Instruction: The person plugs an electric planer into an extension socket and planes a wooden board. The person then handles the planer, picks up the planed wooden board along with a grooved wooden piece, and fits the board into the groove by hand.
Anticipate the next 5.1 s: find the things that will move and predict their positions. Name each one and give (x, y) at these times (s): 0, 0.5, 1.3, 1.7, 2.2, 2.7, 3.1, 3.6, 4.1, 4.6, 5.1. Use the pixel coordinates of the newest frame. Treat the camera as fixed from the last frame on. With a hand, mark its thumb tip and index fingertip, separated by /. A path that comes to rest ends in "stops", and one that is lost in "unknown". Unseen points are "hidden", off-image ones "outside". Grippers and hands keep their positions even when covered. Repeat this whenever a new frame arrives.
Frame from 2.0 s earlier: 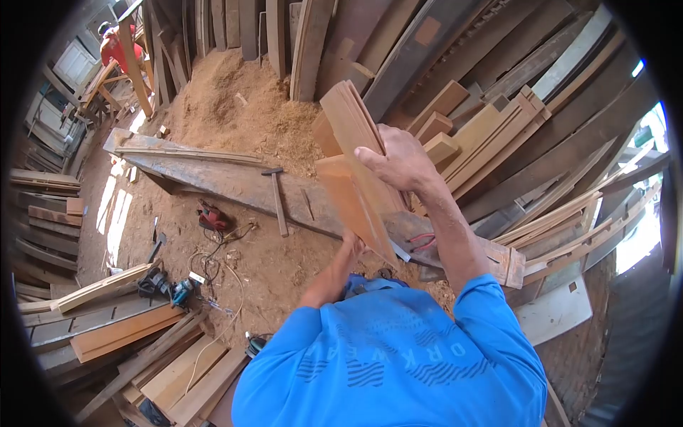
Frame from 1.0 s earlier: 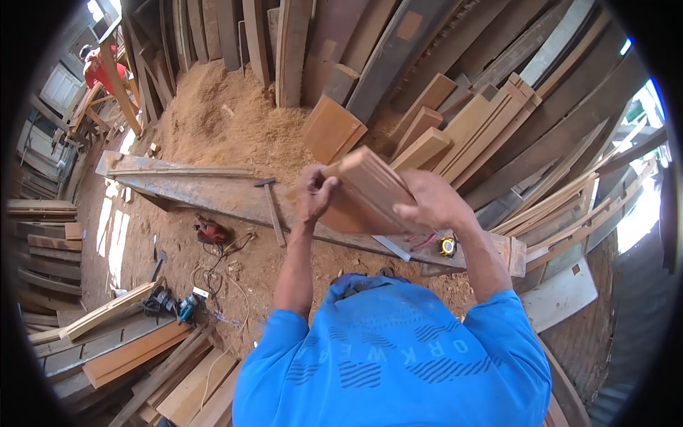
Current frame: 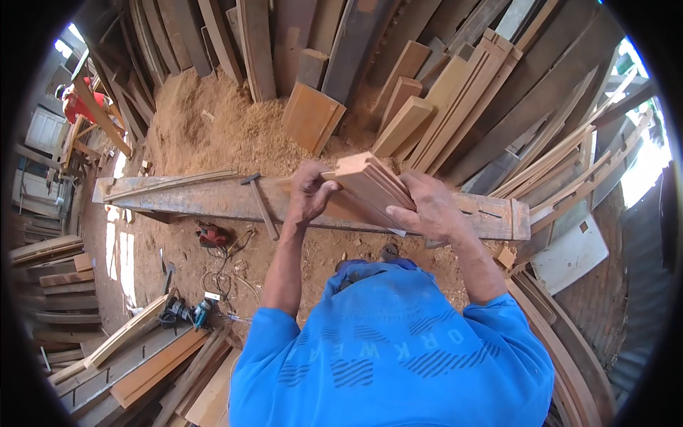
brown raised wooden panel: (339, 201) (319, 192) (299, 199) (296, 196) (293, 193) (292, 192) (304, 186) (315, 192) (326, 184) (346, 186) (332, 190)
short grooved wooden piece: (376, 190) (437, 222) (382, 196) (367, 197) (360, 200) (377, 177) (406, 155) (394, 161) (378, 161) (338, 143) (410, 143)
left hand: (340, 183)/(331, 177) (274, 172)/(275, 169) (252, 184)/(252, 181) (239, 194)/(238, 185) (241, 193)/(241, 188) (241, 190)/(242, 189) (267, 186)/(257, 181) (290, 191)/(279, 185) (313, 178)/(299, 172) (348, 177)/(336, 162) (304, 190)/(292, 186)
right hand: (396, 211)/(401, 184) (451, 245)/(456, 225) (379, 210)/(378, 195) (365, 208)/(364, 196) (357, 212)/(356, 196) (375, 191)/(372, 175) (403, 168)/(403, 150) (421, 168)/(409, 147) (401, 173)/(388, 148) (364, 158)/(349, 129) (407, 137)/(409, 134)

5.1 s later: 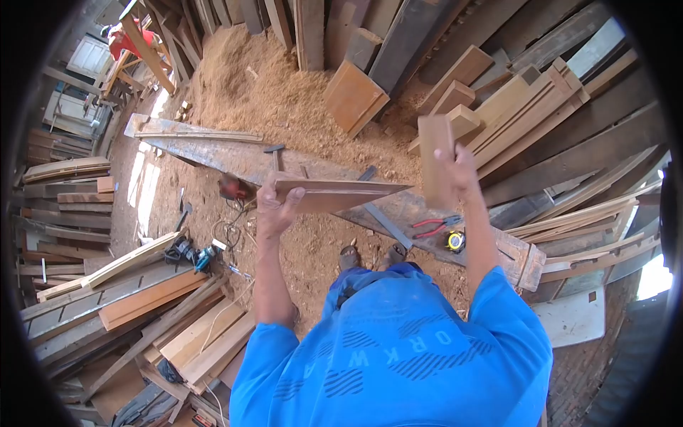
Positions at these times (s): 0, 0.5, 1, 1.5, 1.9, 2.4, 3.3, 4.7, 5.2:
brown raised wooden panel: (333, 194) (299, 202) (248, 206) (184, 224) (153, 223) (126, 188) (118, 193) (155, 175) (160, 180)
short grooved wooden piece: (438, 161) (402, 203) (328, 193) (273, 202) (253, 205) (207, 182) (174, 176) (197, 184) (153, 123)
left hand: (304, 189)/(294, 181) (258, 213)/(246, 204) (206, 257)/(217, 238) (170, 260)/(170, 248) (160, 249)/(155, 234) (110, 190)/(117, 171) (95, 188)/(107, 185) (133, 168)/(140, 171) (136, 176)/(143, 184)
right hand: (435, 154)/(440, 150) (400, 194)/(400, 190) (342, 171)/(323, 173) (271, 181)/(269, 181) (249, 186)/(245, 194) (202, 169)/(198, 182) (167, 162)/(170, 175) (171, 176)/(177, 185) (145, 122)/(153, 117)

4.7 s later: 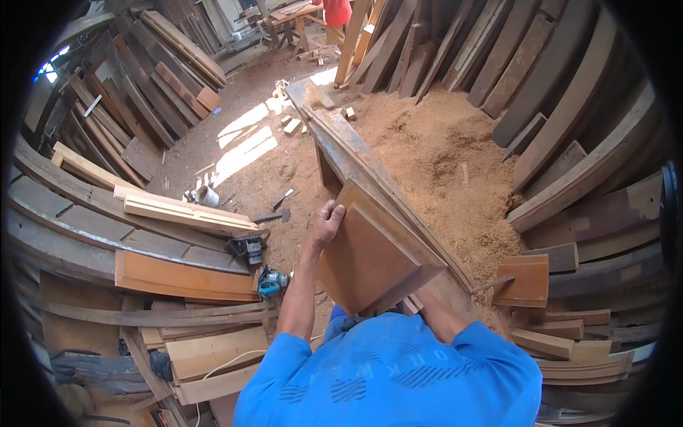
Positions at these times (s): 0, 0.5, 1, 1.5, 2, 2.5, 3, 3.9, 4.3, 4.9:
brown raised wooden panel: (371, 251) (370, 259) (383, 261) (387, 259) (388, 261) (366, 257) (348, 259) (315, 226) (327, 232) (309, 229)
short grooved wooden piece: (411, 304) (454, 221) (448, 234) (449, 232) (428, 214) (465, 249) (450, 303) hidden hidden hidden
left hand: (342, 206)/(343, 213) (334, 216)/(330, 229) (352, 216)/(344, 228) (358, 213)/(350, 225) (370, 214)/(358, 222) (325, 215)/(325, 223) (301, 223)/(310, 227) (269, 213)/(269, 209) (264, 253)/(274, 247) (243, 203)/(261, 189)
right hand: (382, 262)/(370, 268) (454, 214)/(448, 202) (443, 232)/(446, 214) (443, 230)/(445, 212) (414, 205)/(423, 185) (461, 245)/(460, 229) (447, 296)/(451, 294) (347, 224)/(345, 215) (370, 220)/(362, 217) (376, 243)/(364, 232)

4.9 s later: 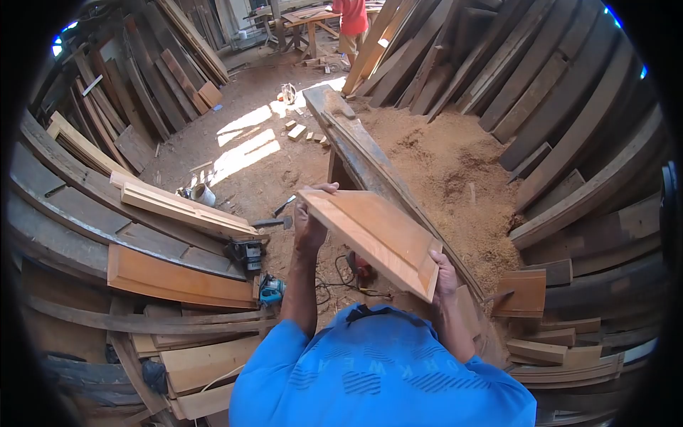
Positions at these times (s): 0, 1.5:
brown raised wooden panel: (374, 237) (352, 236)
left hand: (312, 204)/(326, 191) (288, 206)/(304, 201)
right hand: (432, 253)/(415, 243) (400, 250)/(384, 249)

